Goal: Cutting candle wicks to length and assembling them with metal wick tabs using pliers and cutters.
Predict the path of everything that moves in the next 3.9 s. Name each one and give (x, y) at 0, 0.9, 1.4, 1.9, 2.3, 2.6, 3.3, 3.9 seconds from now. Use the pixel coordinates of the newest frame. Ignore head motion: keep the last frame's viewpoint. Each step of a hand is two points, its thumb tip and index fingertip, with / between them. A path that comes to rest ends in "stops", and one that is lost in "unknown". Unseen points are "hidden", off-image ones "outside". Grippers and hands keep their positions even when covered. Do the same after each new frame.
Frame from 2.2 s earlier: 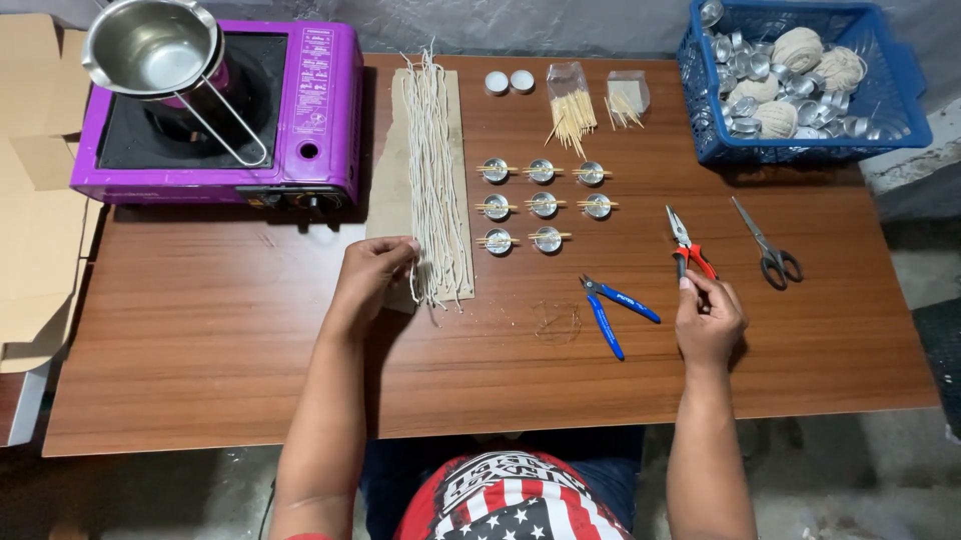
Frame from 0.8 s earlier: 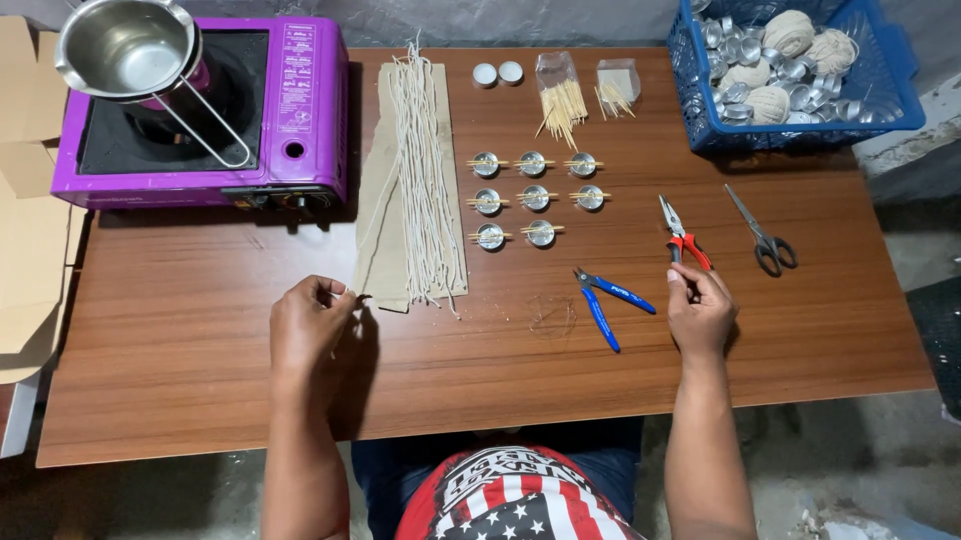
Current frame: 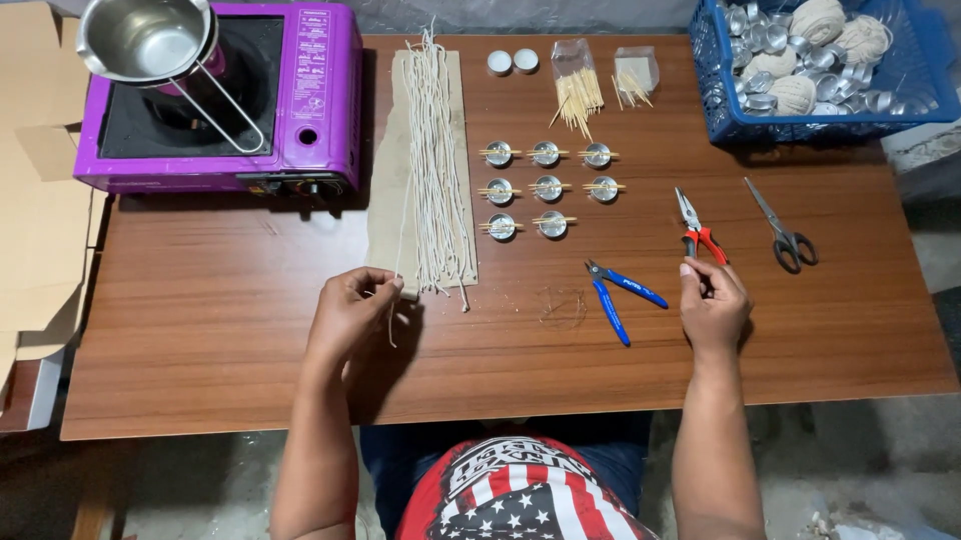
long white wick strand: (402, 222) (352, 280) (347, 304) (348, 307) (354, 309) (356, 310) (342, 316) (319, 330)
black-handled scissors: (781, 231) (781, 231) (781, 231) (781, 231) (779, 226) (782, 228) (765, 232) (588, 300)
left hand: (397, 286)/(396, 284) (422, 284)/(419, 289) (418, 316)/(432, 321) (425, 326)/(424, 317) (433, 324)/(433, 324) (447, 330)/(447, 321) (458, 332)/(452, 330) (442, 318)/(439, 315)
right hand: (688, 268)/(689, 256) (686, 266)/(687, 254) (685, 267)/(685, 257) (690, 265)/(689, 254) (786, 243)/(792, 220) (797, 250)/(797, 223) (773, 258)/(773, 235) (597, 339)/(592, 304)

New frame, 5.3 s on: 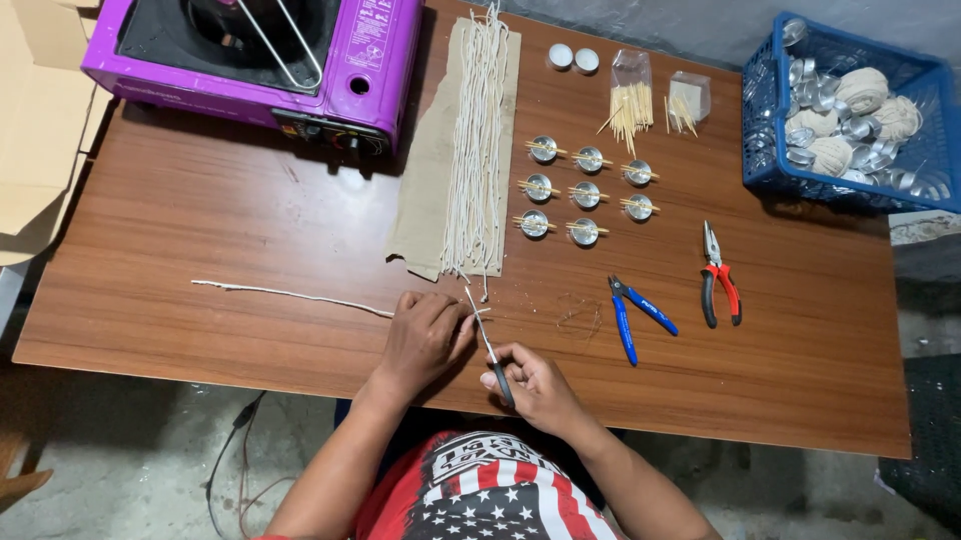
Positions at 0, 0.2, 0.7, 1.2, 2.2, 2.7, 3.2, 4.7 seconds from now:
long white wick strand: (339, 301) (341, 301) (343, 301) (346, 300) (333, 297) (308, 302) (305, 298) (318, 279)
black-handled scissors: (491, 353) (492, 352) (490, 353) (492, 351) (501, 358) (510, 356) (630, 320) (775, 278)
left hand: (472, 317)/(467, 315) (473, 318)/(468, 318) (474, 321)/(468, 321) (475, 322)/(472, 322) (468, 320)/(467, 318) (449, 307)/(447, 305) (446, 312)/(444, 313) (419, 235)/(410, 231)
right hand: (484, 379)/(485, 362) (484, 378)/(484, 359) (484, 378)/(484, 362) (483, 378)/(485, 364) (489, 379)/(487, 354) (498, 377)/(489, 324) (608, 352)/(611, 310) (752, 263)/(758, 257)

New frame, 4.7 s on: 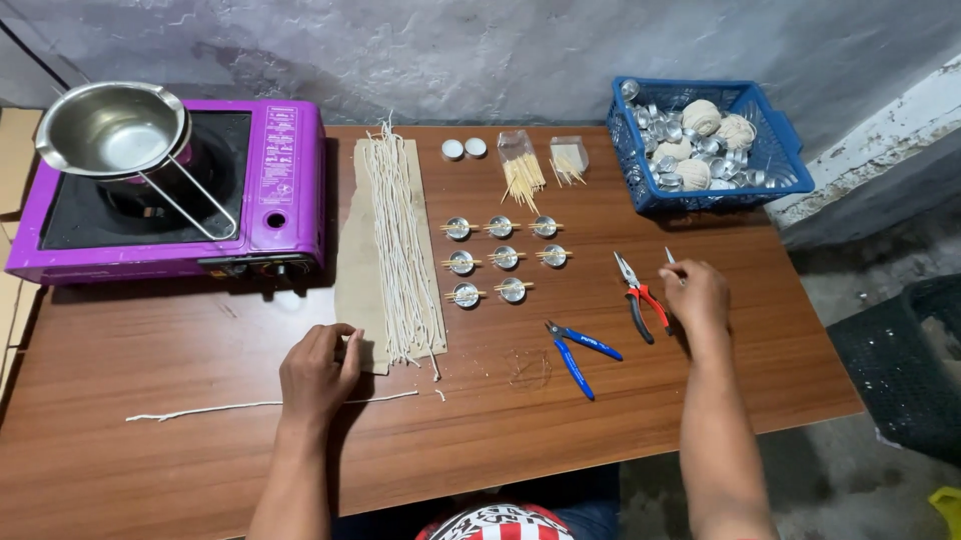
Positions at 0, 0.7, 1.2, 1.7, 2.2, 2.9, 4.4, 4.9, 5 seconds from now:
small bunch of toothpicks: hidden hidden hidden hidden hidden (505, 319) (484, 368) (485, 353) (487, 353)
left hand: (358, 332)/(349, 332) (355, 336)/(347, 334) (357, 338)/(348, 336) (357, 338)/(349, 337) (358, 336)/(349, 336) (425, 360)/(420, 342) (474, 365)/(464, 352) (480, 355)/(481, 345) (480, 357)/(481, 353)
right hand: (665, 275)/(668, 269) (535, 188)/(543, 194) (536, 187)/(541, 189) (534, 195)/(536, 197) (540, 195)/(541, 197) (514, 334)/(510, 326) (495, 378)/(493, 366) (503, 358)/(498, 353) (499, 353)/(495, 348)

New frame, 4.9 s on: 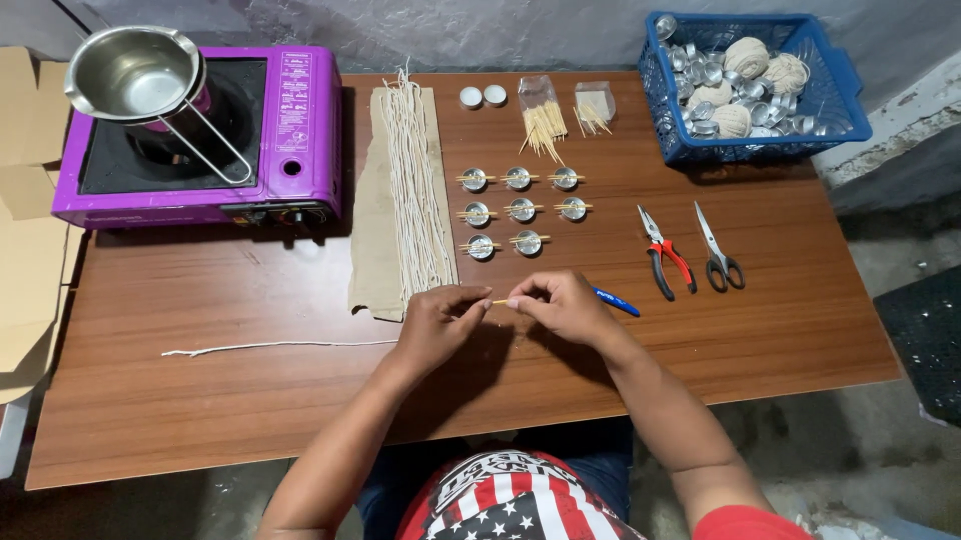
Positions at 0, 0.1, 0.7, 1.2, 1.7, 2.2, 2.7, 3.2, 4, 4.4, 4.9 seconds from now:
small bunch of toothpicks: (497, 301) (499, 301) (461, 285) (486, 298) (474, 295) (430, 270) (472, 298) (498, 308) (501, 309) (501, 309) (495, 300)
thin copper wire: hidden hidden hidden (513, 332) (508, 336) (607, 305) (635, 373) (523, 323) (520, 311) (520, 311) hidden
left hand: (491, 303)/(492, 293) (491, 305)/(492, 301) (461, 289)/(459, 285) (486, 303)/(489, 293) (482, 296)/(480, 297) (437, 268)/(437, 271) (484, 301)/(476, 302) (497, 311)/(490, 314) (499, 312)/(498, 310) (496, 312)/(495, 309) (493, 304)/(491, 302)
right hand: (514, 306)/(510, 301) (511, 301)/(507, 296) (508, 332)/(516, 329) (503, 313)/(505, 310) (500, 327)/(503, 323) (613, 299)/(605, 288) (612, 366)/(605, 331) (515, 338)/(519, 302) (518, 304)/(515, 297) (521, 306)/(518, 305) (504, 311)/(495, 308)

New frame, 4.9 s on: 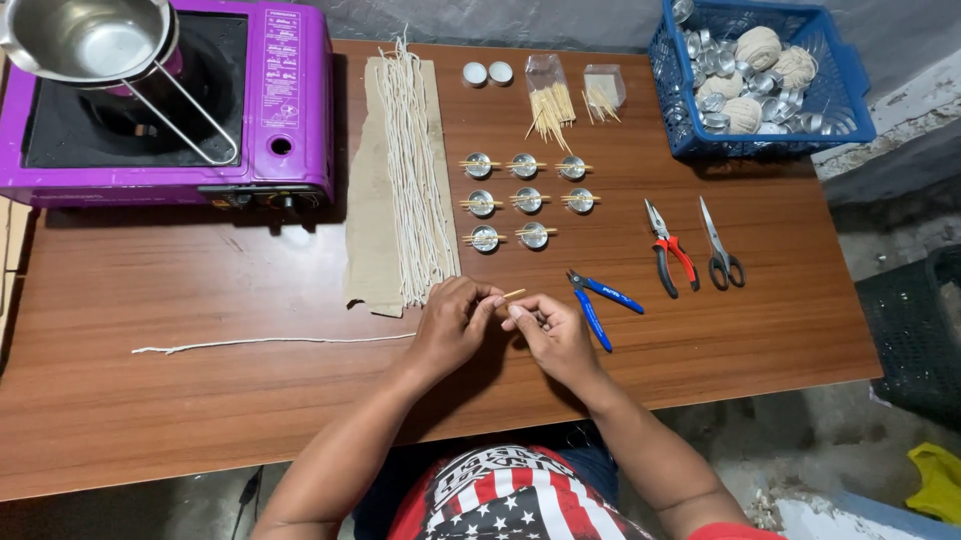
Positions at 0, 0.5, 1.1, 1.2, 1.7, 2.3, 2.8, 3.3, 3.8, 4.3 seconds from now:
small bunch of toothpicks: (503, 297) (505, 304) (509, 332) (506, 328) (500, 306) (515, 348) (502, 315) (518, 339) (513, 348) (519, 327)
left hand: (501, 302)/(498, 299) (504, 306)/(500, 304) (499, 336)/(500, 334) (497, 334)/(495, 332) (494, 306)/(495, 306) (507, 348)/(504, 351) (503, 319)/(503, 317) (514, 341)/(513, 342) (507, 354)/(502, 355) (517, 335)/(518, 336)
right hand: (514, 310)/(504, 307) (510, 315)/(500, 314) (517, 324)/(517, 327) (515, 322)/(514, 324) (504, 319)/(499, 316) (520, 335)/(519, 343) (509, 321)/(506, 318) (525, 339)/(522, 338) (517, 350)/(523, 350) (517, 344)/(519, 338)

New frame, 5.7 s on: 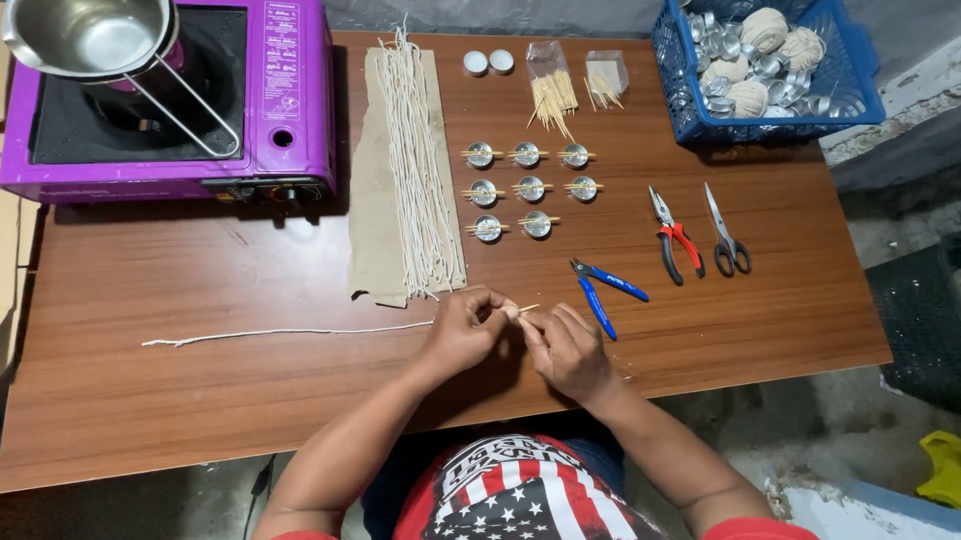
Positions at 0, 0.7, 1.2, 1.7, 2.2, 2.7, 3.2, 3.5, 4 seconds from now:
small bunch of toothpicks: (520, 310) (527, 317) (517, 331) (525, 326) (517, 347) (534, 314) (529, 313) (528, 325) (524, 307)
thin copper wire: hidden (556, 390) (559, 388) (554, 387) (553, 377) (552, 366) (551, 359) (553, 358) hidden
left hand: (512, 312)/(517, 315) (518, 319)/(521, 315) (515, 326)/(513, 327) (515, 329)/(511, 325) (523, 335)/(523, 339) (527, 325)/(526, 318) (524, 322)/(526, 314) (519, 340)/(521, 333) (510, 317)/(514, 315)
right hand: (519, 322)/(518, 320) (536, 312)/(529, 314) (531, 317)/(525, 321) (528, 320)/(523, 324) (528, 327)/(525, 335) (543, 309)/(538, 314) (538, 309)/(535, 315) (530, 318)/(529, 325) (533, 313)/(527, 288)

